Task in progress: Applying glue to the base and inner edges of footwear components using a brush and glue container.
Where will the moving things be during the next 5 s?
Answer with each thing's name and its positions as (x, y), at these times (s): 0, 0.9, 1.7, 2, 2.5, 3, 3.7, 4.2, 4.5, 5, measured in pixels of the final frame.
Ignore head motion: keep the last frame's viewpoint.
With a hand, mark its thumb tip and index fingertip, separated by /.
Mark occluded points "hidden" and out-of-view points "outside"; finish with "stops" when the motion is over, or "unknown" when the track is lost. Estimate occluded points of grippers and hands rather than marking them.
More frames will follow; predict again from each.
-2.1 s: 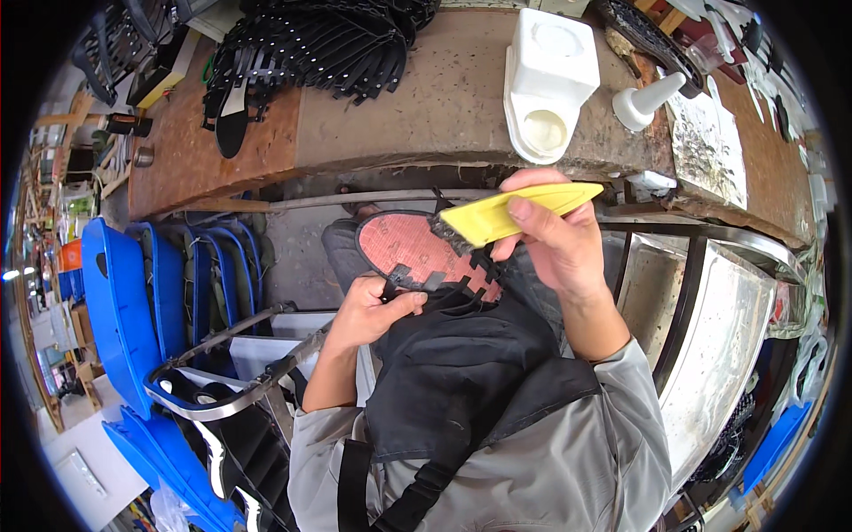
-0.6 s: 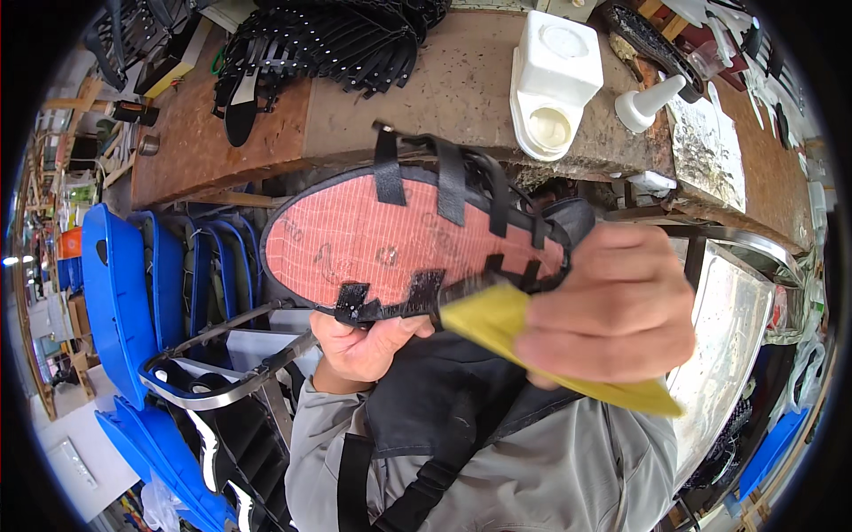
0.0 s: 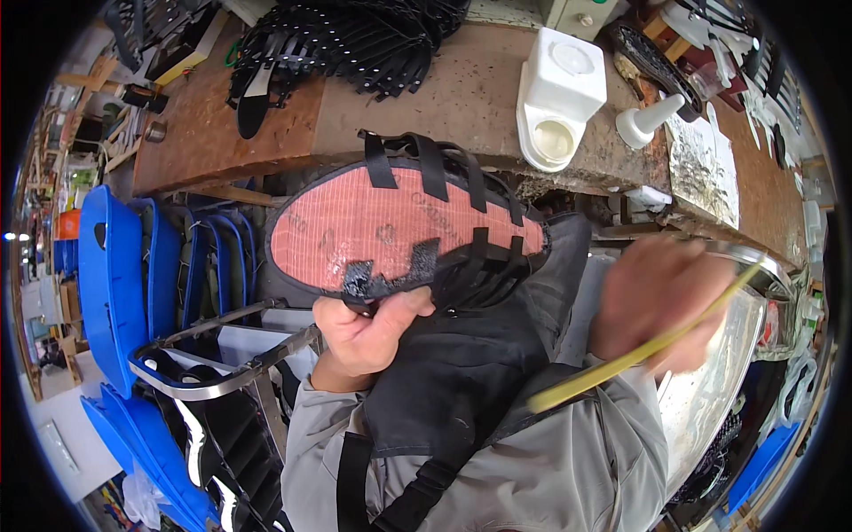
black strappy sandal with pink insole: (406, 233) (423, 217) (429, 193) (432, 199) (433, 207) (423, 244) (416, 261) (427, 266) (457, 256) (409, 297)
yellow glue brush: (642, 348) (553, 229) (596, 159) (577, 160) (588, 160) (573, 285) (605, 285) (598, 245) (583, 236) (583, 259)
left hand: (417, 292)/(414, 280) (424, 261)/(444, 230) (442, 210)/(445, 214) (448, 220)/(452, 222) (459, 232)/(464, 239) (448, 280)/(468, 280) (446, 300)/(463, 300) (428, 296)/(445, 269) (492, 296)/(501, 280) (474, 259)/(477, 268)
right hand: (682, 301)/(665, 299) (523, 259)/(534, 197) (585, 157)/(585, 150) (566, 159)/(567, 151) (578, 157)/(573, 157) (542, 326)/(548, 292) (604, 302)/(594, 264) (554, 300)/(558, 202) (551, 294)/(556, 211) (570, 276)/(563, 245)

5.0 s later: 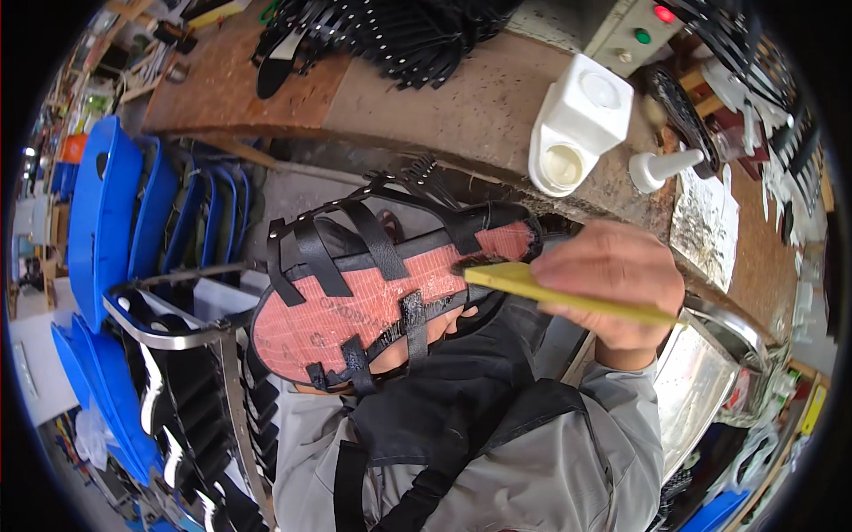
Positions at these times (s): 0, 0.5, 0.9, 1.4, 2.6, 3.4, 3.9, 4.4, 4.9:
black strappy sandal with pink insole: (389, 290) (349, 284) (303, 278) (387, 209) (452, 153) (484, 162) (477, 198) (487, 236) (487, 277)
yellow glue brush: (566, 293) (561, 354) (494, 358) (525, 289) (589, 188) (552, 228) (497, 328) (513, 344) (525, 350)
left hand: (460, 266)/(461, 275) (426, 272)/(411, 281) (325, 396)/(325, 378) (360, 158)/(390, 108) (438, 206)/(402, 158) (458, 245)/(418, 182) (449, 303)/(395, 234) (446, 333)/(410, 249) (446, 352)/(435, 263)
right hand: (550, 306)/(549, 274) (541, 370)/(535, 361) (472, 369)/(483, 342) (496, 303)/(465, 281) (583, 186)/(584, 178) (555, 227)/(553, 212) (481, 327)/(496, 305) (490, 352)/(502, 325) (505, 367)/(517, 333)

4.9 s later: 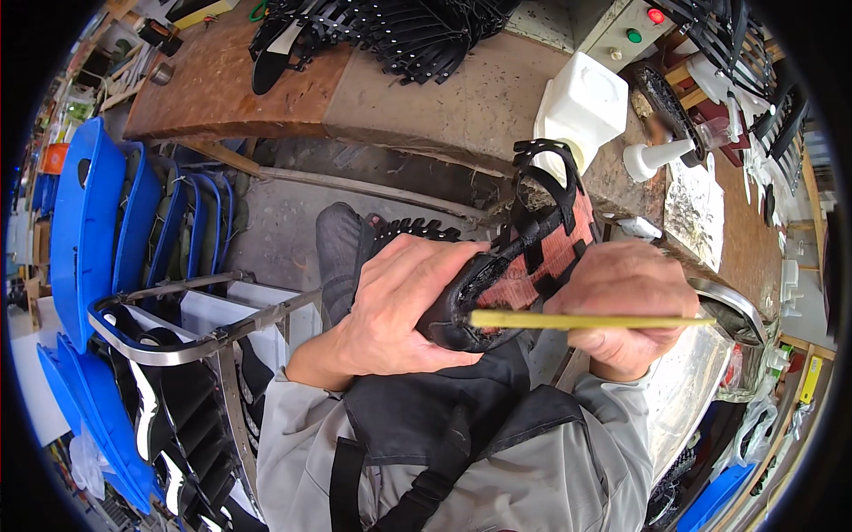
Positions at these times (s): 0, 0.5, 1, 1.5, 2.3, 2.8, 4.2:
black strappy sandal with pink insole: (522, 259) (509, 298) (504, 326) (500, 332) (499, 290) (508, 230) (502, 292)
yellow glue brush: (586, 321) (591, 342) (603, 339) (614, 328) (589, 327) (586, 289) (605, 316)
left hand: (480, 342)/(473, 247) (475, 371)/(486, 273) (469, 382)/(494, 291) (463, 379)/(489, 293) (463, 361)/(475, 263) (467, 332)/(455, 246) (463, 362)/(483, 265)
right hand: (568, 340)/(575, 306) (574, 365)/(571, 330) (589, 360)/(577, 337) (613, 350)/(591, 329) (563, 350)/(562, 321) (560, 302)/(563, 277) (589, 349)/(580, 318)

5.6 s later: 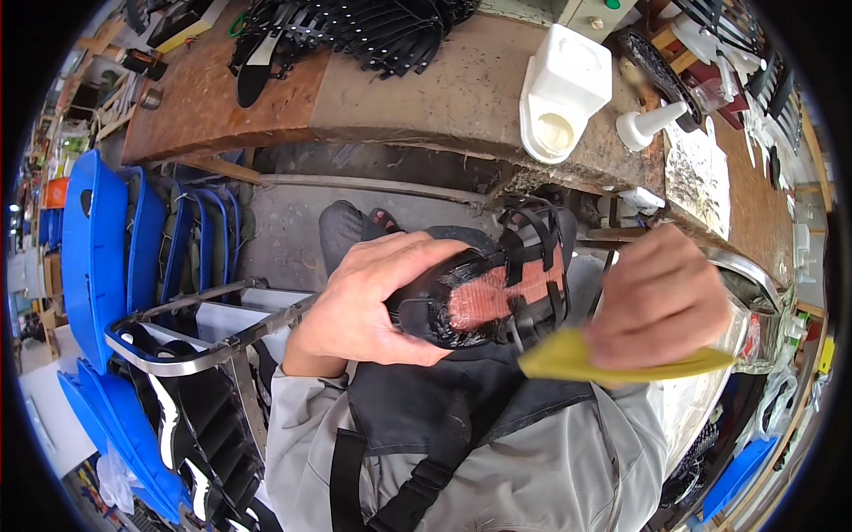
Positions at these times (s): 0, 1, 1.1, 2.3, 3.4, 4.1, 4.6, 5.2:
black strappy sandal with pink insole: (493, 282) (470, 240) (470, 232) (434, 236) (431, 233) (406, 167) (425, 158) (398, 178)
yellow glue brush: (619, 362) (591, 229) (592, 230) (570, 295) (608, 295) (577, 214) (551, 208) (566, 208)
left hand: (445, 347)/(459, 249) (395, 307)/(406, 200) (393, 297)/(408, 194) (461, 285)/(475, 252) (448, 281)/(443, 242) (386, 218)/(391, 198) (339, 272)/(361, 245) (414, 231)/(416, 210)
right hand: (613, 364)/(606, 347) (597, 193)/(570, 182) (591, 192)/(561, 171) (544, 326)/(544, 285) (589, 320)/(573, 307) (579, 176)/(557, 179) (557, 155)/(541, 167) (568, 176)/(544, 186)

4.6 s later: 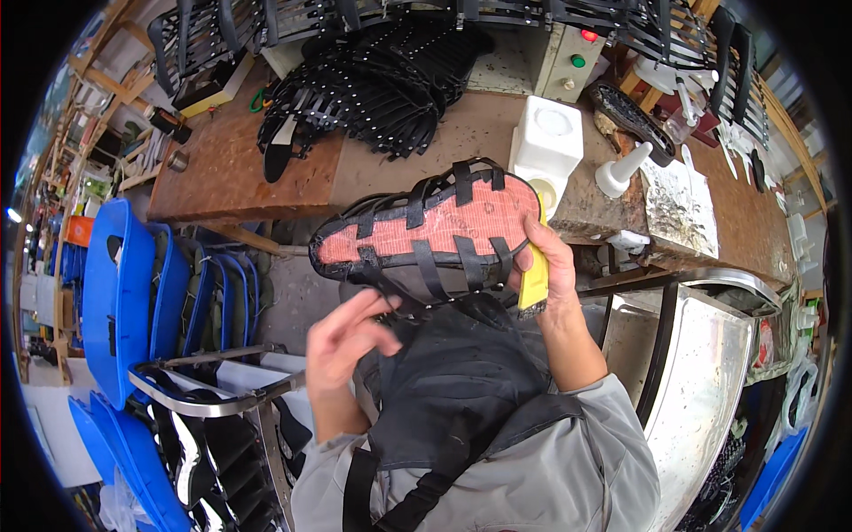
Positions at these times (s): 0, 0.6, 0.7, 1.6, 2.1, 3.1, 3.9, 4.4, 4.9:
black strappy sandal with pink insole: (429, 233) (408, 251) (397, 253) (397, 264) (405, 308) (386, 285) (383, 295) (384, 308) (391, 288)
yellow glue brush: (534, 263) (550, 262) (579, 214) (568, 196) (537, 309) (589, 231) (519, 291) (522, 324) (553, 306)
left hand: (363, 327)/(380, 307) (423, 292)/(424, 275) (417, 286)/(417, 271) (443, 289)/(448, 277) (442, 325)/(453, 311) (429, 323)/(431, 302) (449, 341)/(444, 313) (448, 369)/(450, 343) (445, 338)/(450, 315)
right hand: (534, 218)/(522, 231) (549, 234)/(531, 246) (574, 212)/(561, 212) (564, 194)/(559, 194) (515, 324)/(499, 307) (605, 226)/(579, 211) (499, 308)/(490, 280) (516, 370)/(508, 345) (546, 312)/(539, 282)

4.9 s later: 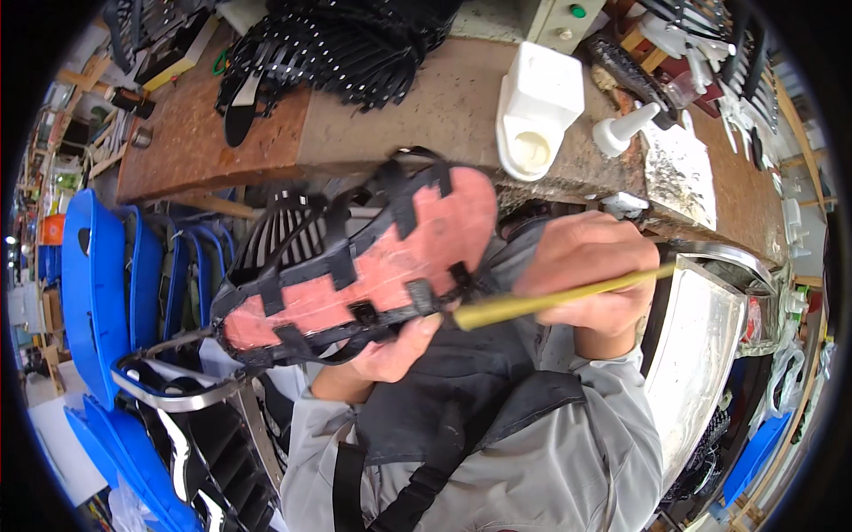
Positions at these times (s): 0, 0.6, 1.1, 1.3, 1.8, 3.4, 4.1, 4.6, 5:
black strappy sandal with pink insole: (359, 269) (334, 230) (345, 234) (348, 251) (344, 287) (335, 268) (371, 240) (444, 171) hidden
yellow glue brush: (559, 298) (547, 160) (576, 178) (545, 214) (505, 356) (553, 325) (544, 239) (644, 181) (740, 108)
left hand: (425, 324)/(431, 297) (393, 269)/(362, 237) (407, 284)/(380, 244) (412, 307)/(406, 269) (399, 351)/(376, 322) (396, 317)/(369, 284) (324, 356)/(315, 309) (307, 184)/(273, 133) unknown
right hand: (551, 306)/(542, 266) (537, 161)/(536, 158) (567, 177)/(565, 178) (556, 210)/(541, 196) (486, 385)/(482, 346) (551, 319)/(535, 299) (535, 190)/(510, 203) (647, 134)/(607, 134) (742, 85)/(716, 78)

